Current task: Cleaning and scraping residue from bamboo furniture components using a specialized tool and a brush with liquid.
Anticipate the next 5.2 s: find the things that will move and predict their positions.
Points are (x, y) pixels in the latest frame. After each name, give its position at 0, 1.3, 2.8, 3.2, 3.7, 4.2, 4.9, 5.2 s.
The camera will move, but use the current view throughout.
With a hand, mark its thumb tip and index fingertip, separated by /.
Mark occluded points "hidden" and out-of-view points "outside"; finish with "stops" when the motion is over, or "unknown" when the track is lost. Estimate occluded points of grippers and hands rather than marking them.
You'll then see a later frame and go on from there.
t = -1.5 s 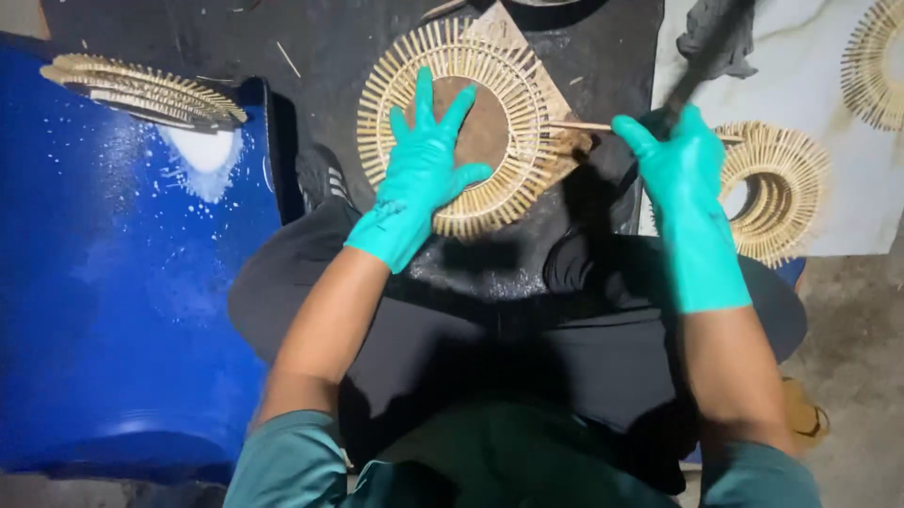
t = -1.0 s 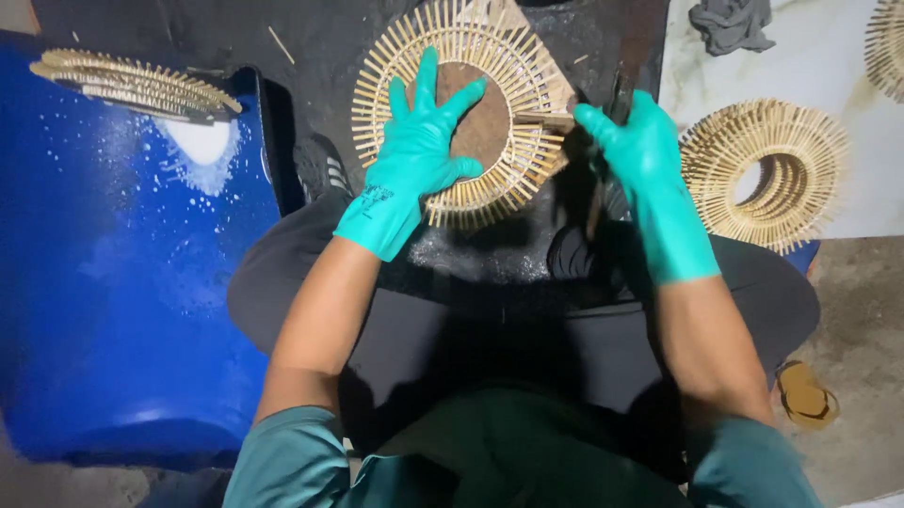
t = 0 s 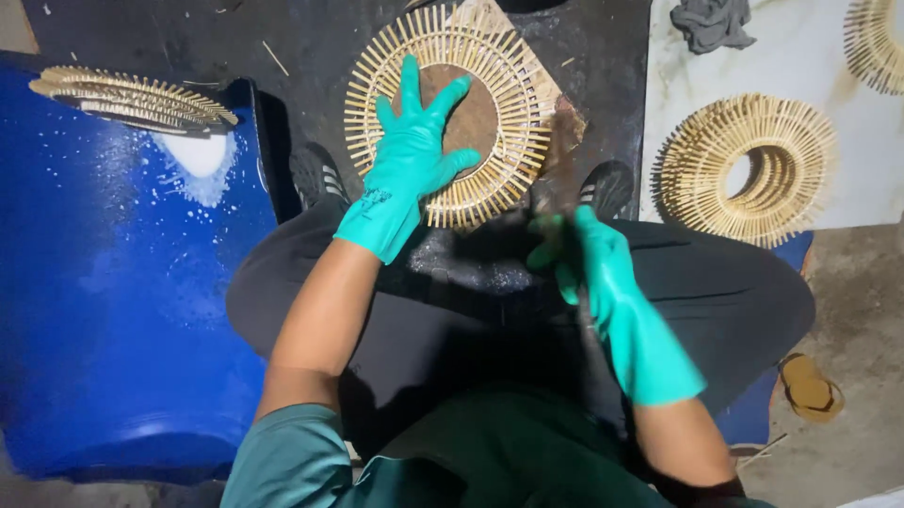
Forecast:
long dark metal scraper blade: (572, 240) (569, 287) (564, 275) (561, 256) (562, 278) (621, 124) (634, 136) (589, 123)
thin bamboo stick: (554, 223) hidden (572, 259) (569, 259) (566, 256) (615, 139) (621, 153) (597, 140)
left hand: (472, 171)/(464, 87) (485, 149)/(446, 70) (479, 163)/(453, 81) (480, 161)/(447, 83) (470, 174)/(454, 96) (470, 174)/(452, 97) (450, 182)/(461, 110) (469, 177)/(452, 100)
right hand: (583, 212)/(541, 232) (574, 238)/(527, 257) (570, 242)/(542, 266) (558, 239)/(516, 259) (576, 234)/(531, 254) (588, 134)/(615, 129) (600, 146)/(611, 155) (569, 137)/(603, 128)

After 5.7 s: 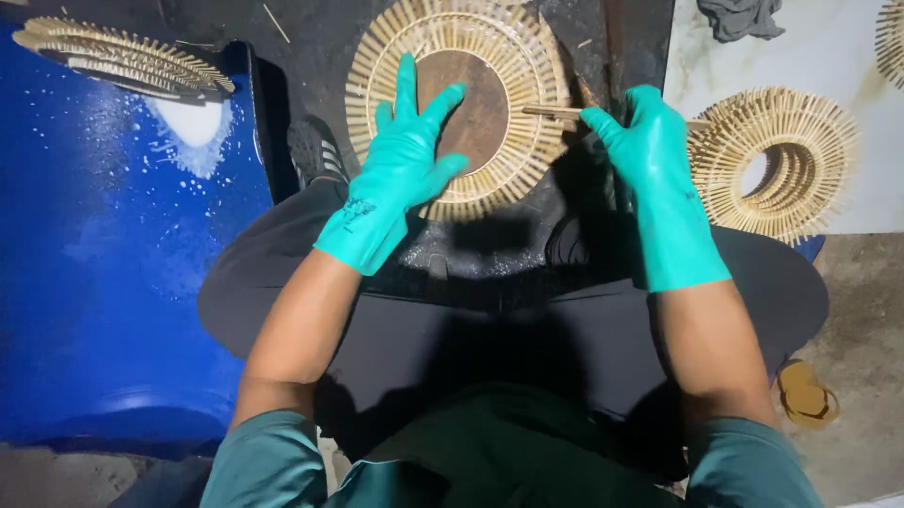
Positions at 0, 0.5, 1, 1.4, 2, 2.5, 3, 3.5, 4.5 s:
long dark metal scraper blade: (617, 99) (593, 96) (601, 92) (609, 94) (617, 94) (596, 93) (596, 92) (698, 208) (653, 252)
thin bamboo stick: (616, 119) (599, 127) (602, 121) (606, 113) (612, 111) (596, 116) (600, 114) (601, 166) (556, 199)
left hand: (460, 172)/(460, 89) (465, 177)/(456, 83) (473, 172)/(458, 79) (467, 167)/(458, 83) (457, 169)/(465, 86) (473, 164)/(459, 70) (475, 167)/(463, 66) (471, 152)/(472, 62) (446, 145)/(483, 92)
right hand: (584, 118)/(623, 113) (572, 126)/(607, 117) (574, 119)/(607, 109) (581, 111)/(619, 101) (586, 110)/(621, 99) (570, 111)/(606, 106) (577, 108)/(610, 96) (605, 168)/(610, 148) (554, 211)/(553, 184)

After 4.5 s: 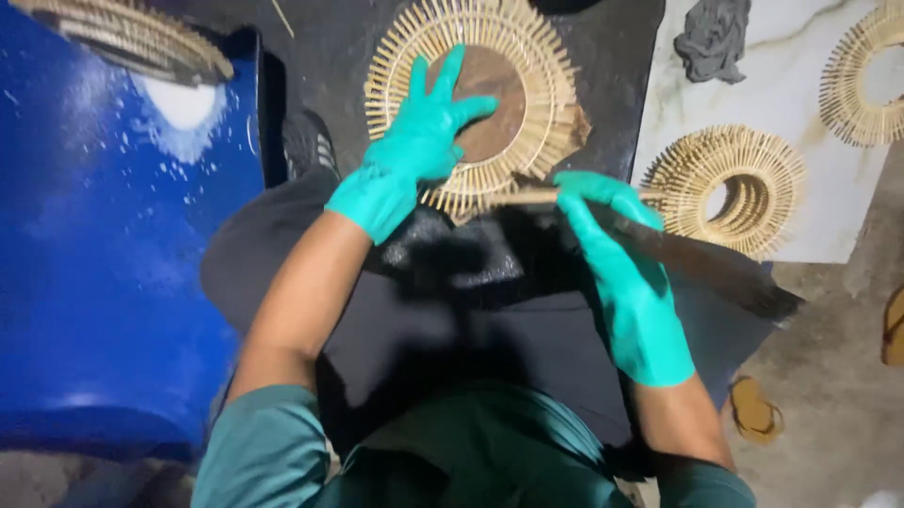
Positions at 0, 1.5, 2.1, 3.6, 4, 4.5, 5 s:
long dark metal scraper blade: (661, 247) (679, 235) (655, 123) (673, 222) (692, 226) (688, 183) (624, 109)
thin bamboo stick: (572, 196) (604, 181) (618, 154) (589, 172) (608, 175) (609, 167) (606, 128)
left hand: (452, 150)/(492, 102) (458, 174)/(487, 107) (462, 177)/(487, 106) (469, 169)/(488, 105) (462, 173)/(487, 110) (452, 168)/(487, 119) (476, 181)/(485, 102)
right hand: (570, 207)/(568, 183) (591, 189)/(596, 168) (601, 147)/(620, 150) (578, 178)/(580, 163) (597, 173)/(598, 157) (596, 161)/(601, 156) (589, 120)/(622, 114)

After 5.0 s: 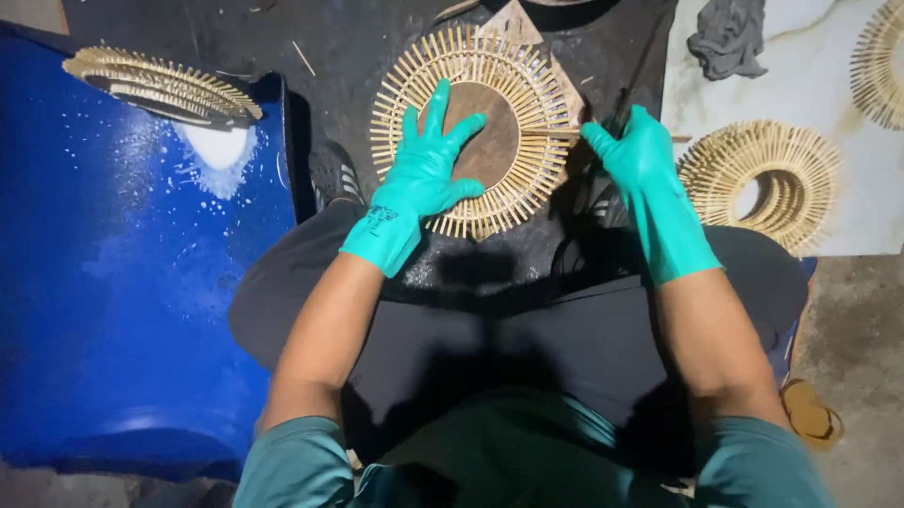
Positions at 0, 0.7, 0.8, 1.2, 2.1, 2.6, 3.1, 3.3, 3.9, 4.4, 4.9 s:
long dark metal scraper blade: (621, 116) (601, 251) (598, 261) (587, 243) (613, 116) (625, 108) (607, 111) (621, 113) (608, 121) (608, 130) (617, 130)
thin bamboo stick: (605, 135) (582, 237) (574, 230) (575, 233) (601, 141) (621, 119) (607, 120) (624, 118) (610, 129) (613, 128) (621, 133)
left hand: (475, 198)/(479, 121) (475, 195)/(478, 118) (474, 195)/(477, 117) (473, 193)/(476, 117) (468, 206)/(464, 124) (464, 196)/(457, 128) (482, 193)/(467, 110) (473, 196)/(482, 126) (484, 198)/(474, 112) (489, 201)/(482, 115) (471, 200)/(486, 127)
right hand: (586, 129)/(621, 120) (595, 207)/(567, 208) (594, 208)/(566, 210) (585, 214)/(557, 208) (573, 137)/(607, 117) (589, 118)/(624, 106) (575, 124)/(607, 110) (590, 119)/(623, 108) (577, 130)/(618, 124) (582, 129)/(618, 126) (588, 128)/(619, 128)

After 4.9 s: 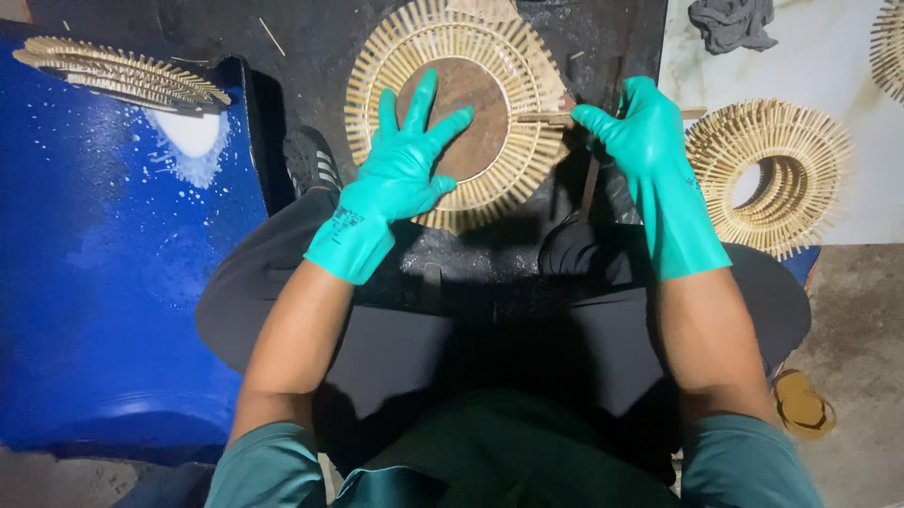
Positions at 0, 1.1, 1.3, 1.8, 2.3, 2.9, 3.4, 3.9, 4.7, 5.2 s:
long dark metal scraper blade: (607, 113) (614, 233) (613, 239) (616, 237) (647, 251) (647, 241) (633, 231) (581, 260) (602, 251) (621, 263)
thin bamboo stick: (612, 116) (555, 204) (559, 192) (558, 194) (573, 201) (575, 192) (586, 181) (528, 216) (545, 206) (562, 209)
left hand: (453, 190)/(465, 112) (466, 167)/(454, 83) (463, 166)/(458, 86) (450, 174)/(463, 95) (456, 173)/(454, 97) (449, 182)/(452, 102) (447, 181)/(457, 106) (453, 176)/(457, 99) (448, 174)/(457, 98) (439, 178)/(460, 112)
right hand: (575, 111)/(610, 111) (537, 214)/(540, 191) (541, 203)/(545, 182) (537, 215)/(542, 191) (552, 210)/(557, 186) (567, 206)/(566, 178) (560, 193)/(560, 171) (513, 241)/(513, 213) (532, 226)/(533, 199) (547, 223)/(546, 194)

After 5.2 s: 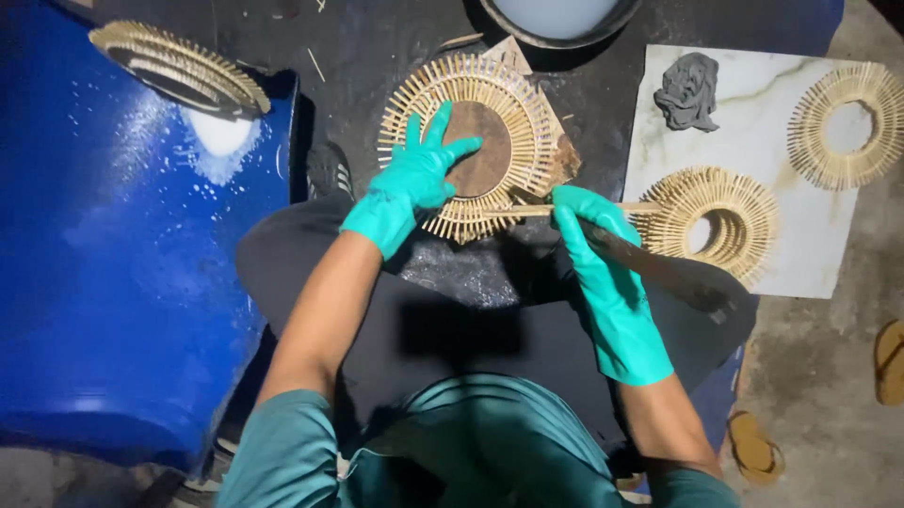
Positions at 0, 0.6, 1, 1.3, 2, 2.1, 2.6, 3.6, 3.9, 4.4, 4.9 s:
bamboo spoked ring with brown center disc: (468, 148) (466, 146) (466, 141) (466, 141) (464, 145) (463, 144) (463, 144) (456, 145) (478, 137) (580, 162) (456, 125)
long dark metal scraper blade: (621, 251) (628, 241) (661, 138) (597, 139) (669, 111) (674, 107) (671, 106) (590, 138) (564, 130) (614, 144) (670, 159)
thin bamboo stick: (572, 209) (583, 197) (625, 149) (587, 155) (593, 118) (586, 119) (586, 117) (541, 202) stops
left hand: (451, 195)/(476, 141) (460, 198)/(478, 133) (457, 190)/(482, 133) (469, 200)/(478, 128) (470, 202)/(479, 129) (471, 201)/(479, 128) (470, 199)/(479, 128) (380, 149)/(360, 144) (402, 143)/(410, 137) (560, 189)/(556, 142) (476, 143)/(472, 103)
right hand: (562, 215)/(561, 193) (569, 205)/(570, 184) (595, 148)/(610, 146) (567, 152)/(603, 139) (591, 121)/(595, 120) (593, 116)/(599, 114) (598, 109)/(605, 108) (572, 126)/(564, 139) (543, 132)/(540, 137) (600, 144)/(579, 132) (676, 146)/(669, 119)

